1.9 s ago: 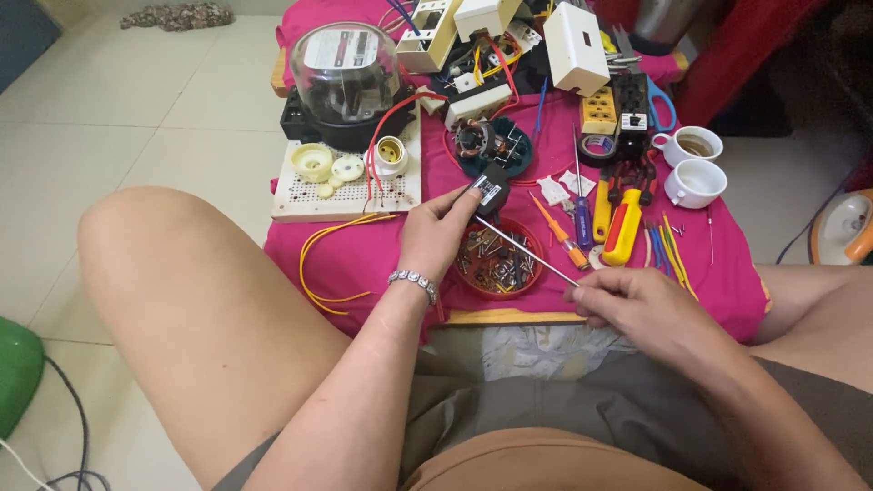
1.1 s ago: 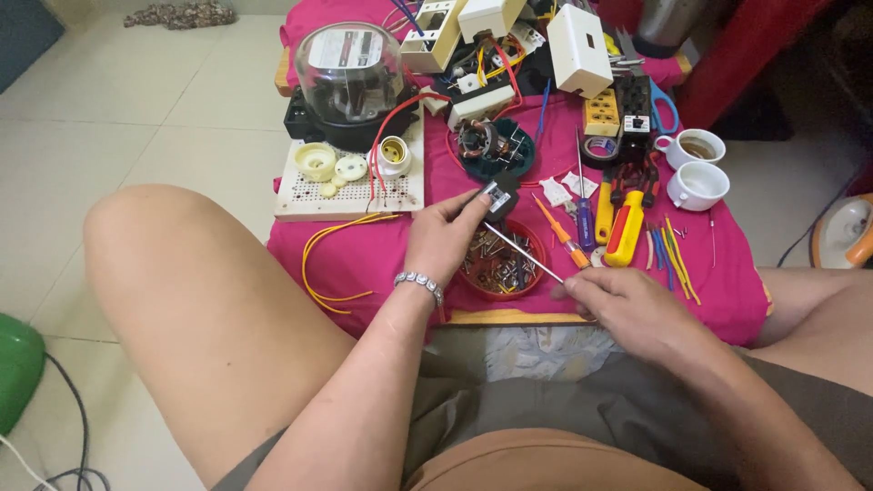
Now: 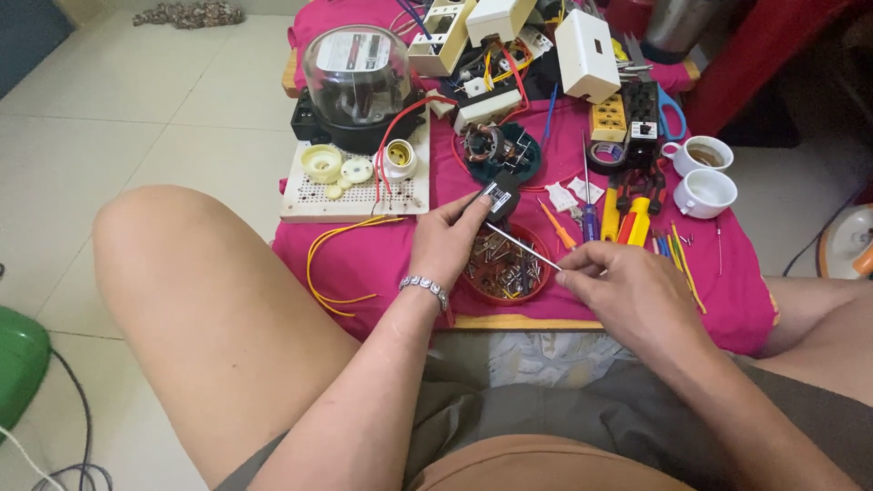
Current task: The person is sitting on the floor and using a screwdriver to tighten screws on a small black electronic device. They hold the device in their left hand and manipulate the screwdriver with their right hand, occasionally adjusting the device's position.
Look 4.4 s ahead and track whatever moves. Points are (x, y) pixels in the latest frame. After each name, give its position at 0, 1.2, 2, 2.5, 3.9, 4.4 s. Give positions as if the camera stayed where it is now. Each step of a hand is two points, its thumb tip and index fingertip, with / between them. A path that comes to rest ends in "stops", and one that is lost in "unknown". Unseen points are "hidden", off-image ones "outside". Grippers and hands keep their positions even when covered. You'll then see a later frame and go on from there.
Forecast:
small black circuit breaker: (501, 198) (485, 194) (508, 203) (510, 207) (497, 195) (480, 184)
long screwdriver with red handle: (547, 262) (540, 268) (537, 275) (536, 280) (559, 292) (552, 289)
short red wire: (450, 314) (457, 302) (460, 304) (470, 302) (458, 292) (446, 289)
left hand: (491, 204)/(483, 198) (462, 184)/(466, 215) (493, 197)/(488, 200) (487, 201)/(488, 206) (474, 193)/(492, 208) (465, 184)/(459, 182)
right hand: (571, 286)/(565, 278) (564, 282)/(551, 285) (556, 288)/(546, 291) (550, 290)/(540, 295) (595, 343)/(559, 287) (582, 302)/(561, 286)

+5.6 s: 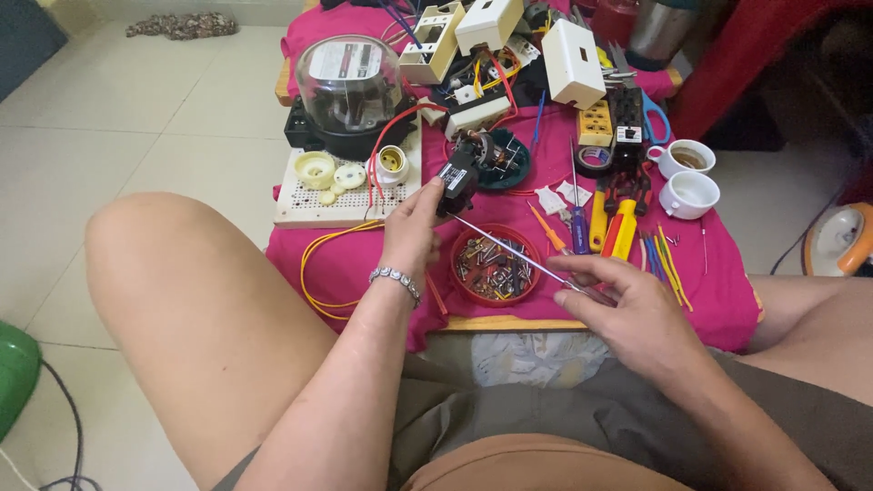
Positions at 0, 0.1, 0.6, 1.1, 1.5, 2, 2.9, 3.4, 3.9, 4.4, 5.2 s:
small black circuit breaker: (457, 180) (458, 180) (459, 184) (464, 185) (473, 190) (484, 193) (488, 196) (445, 169) (432, 174) (413, 177) (438, 180)
long screwdriver with red handle: (546, 271) (542, 272) (541, 275) (543, 276) (546, 277) (546, 282) (543, 280) (554, 255) (502, 260) (604, 241) (703, 232)
short red wire: (435, 292) (435, 292) (436, 296) (437, 296) (438, 300) (440, 303) (442, 305) (458, 275) (445, 257) (558, 242) (661, 209)
left hand: (441, 183)/(437, 189) (442, 185)/(438, 190) (443, 188)/(439, 193) (448, 188)/(445, 193) (456, 190)/(451, 195) (467, 196)/(462, 199) (473, 196)/(468, 198) (423, 171)/(447, 184) (407, 176)/(444, 185) (391, 174)/(425, 189) (417, 187)/(440, 192)
right hand: (560, 310)/(552, 265) (569, 288)/(552, 271) (571, 289)/(550, 281) (570, 298)/(553, 287) (577, 292)/(557, 298) (575, 302)/(559, 306) (562, 300)/(552, 301) (539, 283)/(535, 277) (488, 289)/(481, 292) (577, 272)/(581, 274) (673, 246)/(668, 248)

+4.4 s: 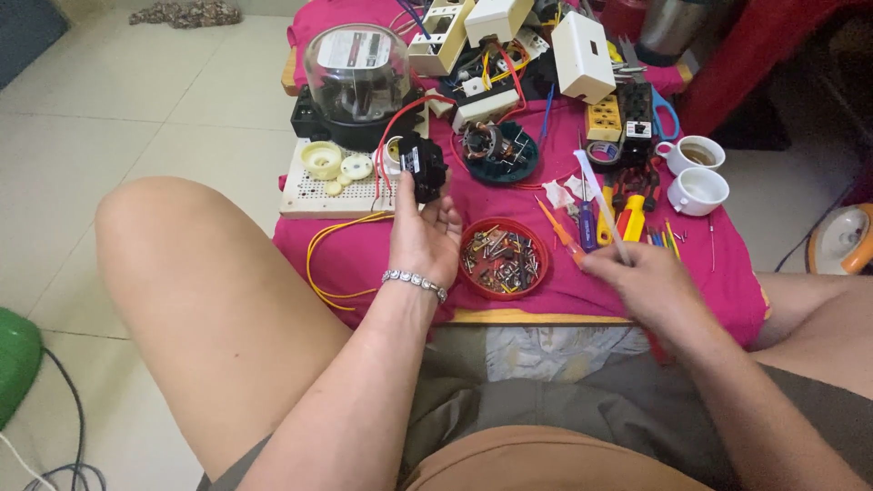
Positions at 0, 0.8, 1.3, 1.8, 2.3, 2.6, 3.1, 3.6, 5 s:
small black circuit breaker: (423, 166) (448, 170) (448, 168) (444, 169) (459, 169) (460, 170) (464, 170) (466, 166) (457, 168)
long screwdriver with red handle: (615, 235) (716, 228) (664, 231) (535, 256) (523, 259) (524, 259) (525, 263) (533, 271) (541, 256)
short red wire: (569, 235) (674, 203) (669, 220) (662, 243) stops
left hand: (401, 162)/(434, 179) (426, 177)/(449, 182) (425, 175)/(448, 178) (414, 168)/(434, 191) (429, 165)/(442, 186) stops
right hand: (586, 265)/(591, 268) (684, 241)/(679, 243) (667, 257)/(672, 234) (561, 277)/(541, 265) (549, 277)/(529, 270) (547, 277)/(528, 269) (540, 286)/(530, 269) (541, 295)/(540, 275) (563, 281)/(543, 250)

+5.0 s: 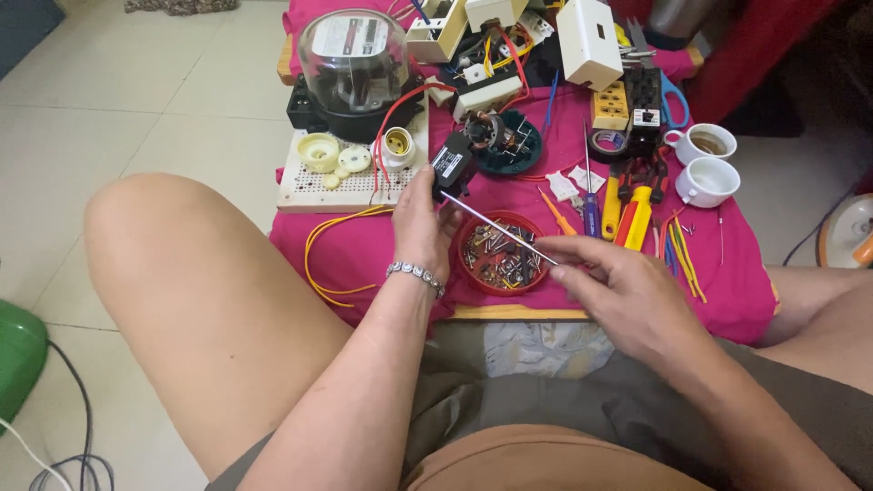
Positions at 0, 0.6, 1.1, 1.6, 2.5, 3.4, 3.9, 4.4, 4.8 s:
right hand: (561, 279)/(540, 248) (567, 264)/(557, 251) (563, 274)/(569, 270) (560, 279)/(570, 271) (554, 278)/(554, 269) (565, 271)/(553, 281) (556, 281)/(557, 261) (547, 280)/(552, 259) (566, 257)/(541, 264)

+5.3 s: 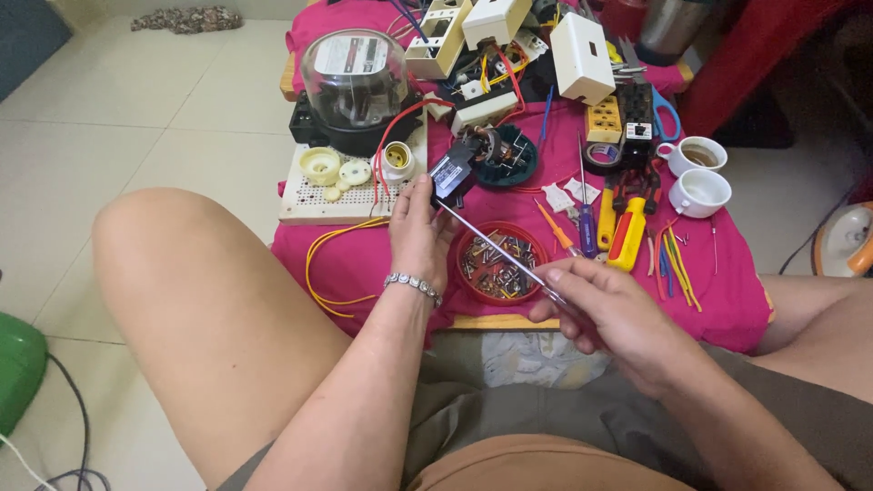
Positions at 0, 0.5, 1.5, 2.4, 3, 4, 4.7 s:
small black circuit breaker: (452, 170) (452, 171) (452, 162) (458, 164) (428, 171) (432, 174) (441, 179)
long screwdriver with red handle: (533, 276) (528, 271) (530, 278) (526, 284) (513, 282) (518, 280) (524, 284)
left hand: (423, 173)/(427, 184) (425, 171)/(428, 183) (423, 164)/(427, 177) (427, 174)/(437, 174) (396, 182)/(416, 182) (400, 174)/(423, 198) (411, 175)/(426, 199)
right hand: (553, 271)/(535, 272) (549, 283)/(536, 268) (557, 271)/(528, 266) (548, 283)/(513, 272) (528, 296)/(506, 279) (530, 298)/(518, 274) (539, 283)/(523, 270)

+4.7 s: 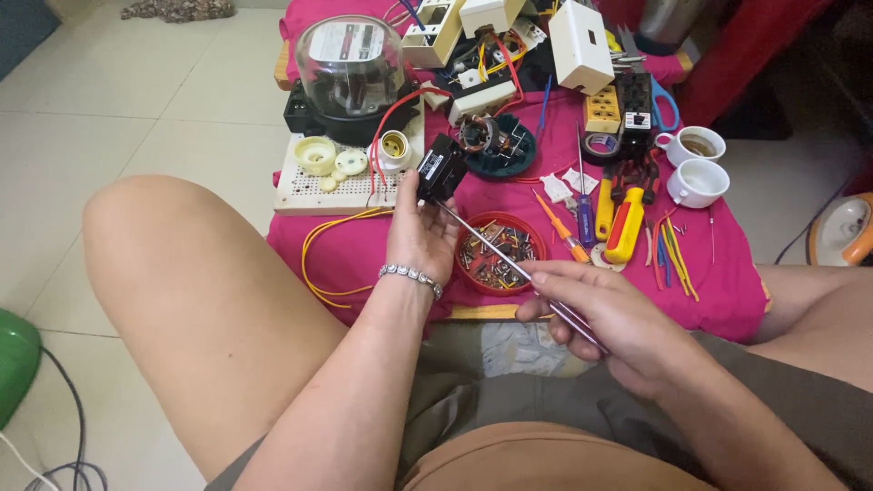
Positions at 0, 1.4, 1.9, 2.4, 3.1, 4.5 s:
left hand: (410, 165)/(425, 190) (407, 171)/(423, 192) (417, 163)/(424, 179) (422, 162)/(425, 177) (423, 162)/(424, 177) (418, 173)/(430, 171)
right hand: (541, 274)/(524, 261) (539, 283)/(525, 267) (544, 274)/(525, 265) (550, 273)/(535, 270) (542, 280)/(538, 278) (556, 273)/(541, 278)

